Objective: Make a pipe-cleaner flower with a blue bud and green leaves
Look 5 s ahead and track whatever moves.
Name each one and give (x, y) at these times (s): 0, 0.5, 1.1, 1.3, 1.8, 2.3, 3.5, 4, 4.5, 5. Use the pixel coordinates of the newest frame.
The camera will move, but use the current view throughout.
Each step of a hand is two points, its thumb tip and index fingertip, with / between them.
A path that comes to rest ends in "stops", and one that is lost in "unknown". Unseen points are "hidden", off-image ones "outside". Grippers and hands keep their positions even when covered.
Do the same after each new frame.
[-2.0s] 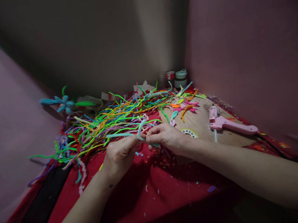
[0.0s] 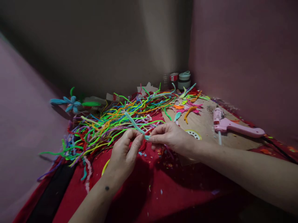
light blue pipe cleaner: (145, 136) (142, 137) (148, 143) (147, 141) (148, 143) (147, 143) (154, 134) (154, 132) (154, 135) (150, 134)
left hand: (143, 137)/(143, 144) (144, 141)/(144, 147) (142, 139)/(142, 146) (142, 138)/(142, 144) (144, 139)/(145, 142) (146, 138)/(145, 143) (152, 137)/(150, 137) (158, 140)/(157, 151) (156, 144)/(156, 151) (148, 139)/(146, 135)
right hand: (147, 139)/(150, 146) (149, 140)/(138, 139) (148, 141)/(147, 148) (149, 143)/(148, 149) (146, 145)/(149, 153) (146, 145)/(148, 153) (147, 137)/(149, 139) (147, 135)/(151, 136) (150, 130)/(152, 134) (150, 133)/(150, 137)

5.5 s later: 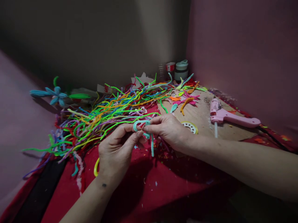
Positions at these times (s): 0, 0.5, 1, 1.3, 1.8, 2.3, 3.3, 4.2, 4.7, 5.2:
light blue pipe cleaner: (145, 128) (146, 128) (147, 128) (146, 128) (147, 126) (148, 127) (139, 123) (141, 121) stops
left hand: (142, 132)/(142, 130) (147, 138)/(149, 136) (147, 133)/(144, 133) (149, 133)/(142, 125) (152, 135)/(146, 125) (150, 137)/(149, 135) (140, 128)/(139, 132) (144, 129)/(141, 130) stops
right hand: (145, 130)/(144, 134) (145, 131)/(147, 135) (143, 130)/(147, 134) (142, 129)/(145, 128) (142, 126)/(146, 125) (144, 125)/(147, 123) (140, 137)/(141, 136) (148, 125)/(145, 129) (148, 127)/(146, 133) (142, 119)/(144, 123)

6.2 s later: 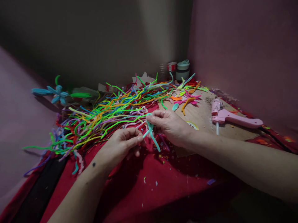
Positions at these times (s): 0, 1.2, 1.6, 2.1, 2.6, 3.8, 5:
light blue pipe cleaner: (150, 127) (142, 134) (144, 130) (142, 131) (141, 129) (141, 131) (143, 139)
left hand: (147, 135)/(145, 141) (143, 131)/(143, 134) (140, 127)/(138, 132) (144, 137)/(144, 138) (146, 135)/(144, 135) (142, 137)/(142, 136) (144, 133)/(146, 134)
right hand: (145, 117)/(152, 125) (142, 139)/(143, 147) (144, 136)/(143, 140) (148, 135)/(141, 142) (148, 133)/(140, 137) (144, 134)/(144, 138) (147, 144)/(144, 148)

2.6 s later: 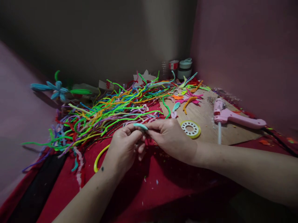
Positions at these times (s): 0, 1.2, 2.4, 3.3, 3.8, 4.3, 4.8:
light blue pipe cleaner: (142, 127) (142, 128) (144, 137) (145, 135) (147, 122) (150, 118) (151, 118)
left hand: (147, 133)/(145, 133) (143, 135)/(144, 134) (146, 131)/(148, 132) (143, 128)/(142, 135) (148, 130)/(146, 135) (132, 119)/(134, 124) (157, 131)/(153, 143)
right hand: (149, 130)/(141, 135) (145, 132)/(145, 136) (148, 142)/(145, 146) (143, 138)/(147, 144) (143, 126)/(150, 132) (145, 119)/(152, 124) (145, 121)/(151, 125)

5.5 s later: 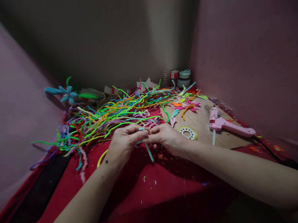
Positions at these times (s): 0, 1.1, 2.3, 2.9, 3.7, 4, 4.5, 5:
light blue pipe cleaner: (144, 136) (146, 137) (152, 123) (152, 123) (152, 125) (150, 126) (151, 126) (155, 123)
left hand: (149, 132)/(149, 133) (149, 134)/(150, 138) (152, 133)/(151, 130) (147, 134)/(151, 132) (145, 136)/(148, 133) (139, 125)/(143, 126) (152, 137)/(151, 145) (151, 136)/(151, 143)
right hand: (141, 140)/(148, 143) (148, 145)/(151, 145) (149, 129)/(151, 131) (149, 129)/(153, 131) (152, 131)/(157, 132) (149, 132)/(151, 135) (149, 133)/(151, 137) (148, 124)/(155, 131)

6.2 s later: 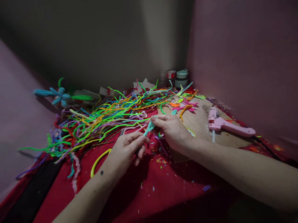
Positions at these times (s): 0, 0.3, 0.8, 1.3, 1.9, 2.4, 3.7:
light blue pipe cleaner: (150, 127) (150, 126) (149, 123) (146, 129) (148, 127) (142, 127) (141, 128)
left hand: (147, 136)/(150, 143) (148, 137)/(149, 146) (147, 135)/(149, 142) (146, 135)/(143, 144) (147, 136)/(147, 139) (142, 132)/(142, 137) (145, 134)/(146, 139)
right hand: (150, 117)/(152, 126) (150, 117)/(151, 125) (147, 126)/(149, 127) (145, 127)/(145, 132) (146, 131)/(143, 125) (143, 130)/(144, 128) (143, 132)/(145, 133)

